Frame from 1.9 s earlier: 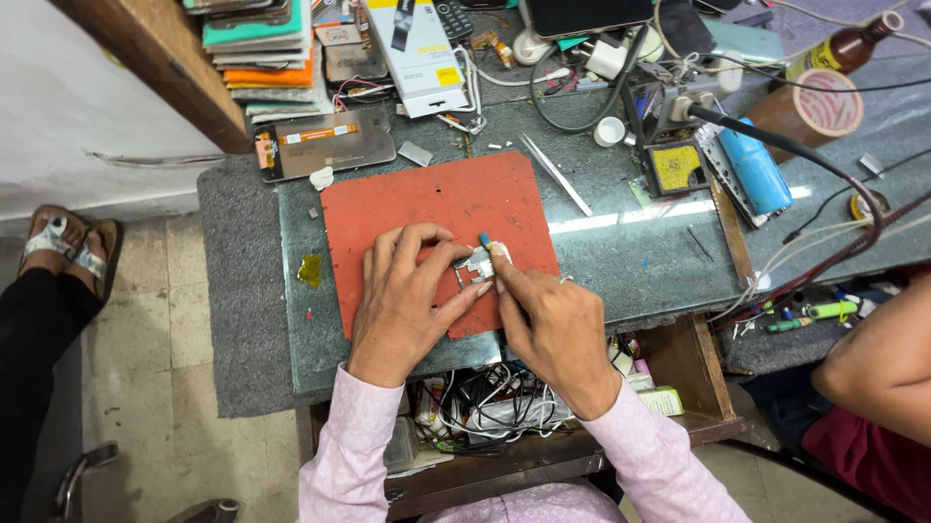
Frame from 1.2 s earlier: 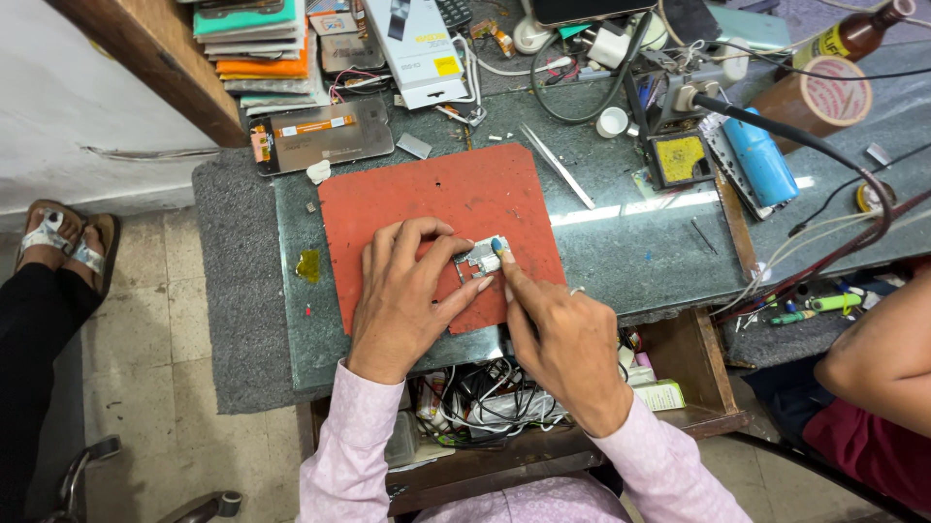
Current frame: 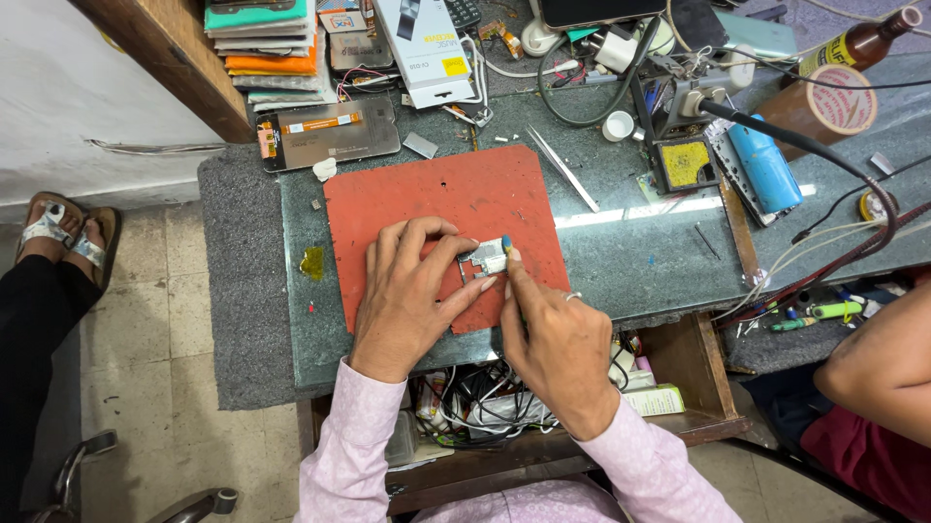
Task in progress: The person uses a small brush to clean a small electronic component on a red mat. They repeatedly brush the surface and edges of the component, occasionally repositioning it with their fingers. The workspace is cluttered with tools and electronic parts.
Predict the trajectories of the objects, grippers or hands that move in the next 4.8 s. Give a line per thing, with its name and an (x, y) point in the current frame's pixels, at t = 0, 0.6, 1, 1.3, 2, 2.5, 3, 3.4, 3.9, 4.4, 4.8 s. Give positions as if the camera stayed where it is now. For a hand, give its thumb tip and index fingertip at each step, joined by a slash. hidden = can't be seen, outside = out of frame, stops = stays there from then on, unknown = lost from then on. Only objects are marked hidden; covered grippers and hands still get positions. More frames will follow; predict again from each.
small blue-tipped brush: (508, 245) (502, 242) (494, 243) (497, 257) (488, 252) (485, 250) (487, 254) (487, 264) (479, 263) (474, 262) (471, 262)
left hand: (487, 287)/(467, 246) (486, 287)/(467, 247) (487, 287)/(467, 246) (485, 286)/(469, 245) (485, 288)/(467, 244) (484, 288)/(467, 244) (482, 286)/(468, 240) (480, 289)/(467, 243) (475, 291)/(467, 241) (465, 283)/(459, 225) (463, 281)/(458, 224)
right hand: (511, 295)/(512, 251) (505, 292)/(504, 245) (505, 292)/(499, 253) (511, 304)/(502, 265) (504, 296)/(492, 260) (503, 296)/(491, 258) (504, 303)/(492, 263) (504, 312)/(493, 275) (499, 310)/(484, 270) (496, 310)/(480, 271) (495, 307)/(478, 265)

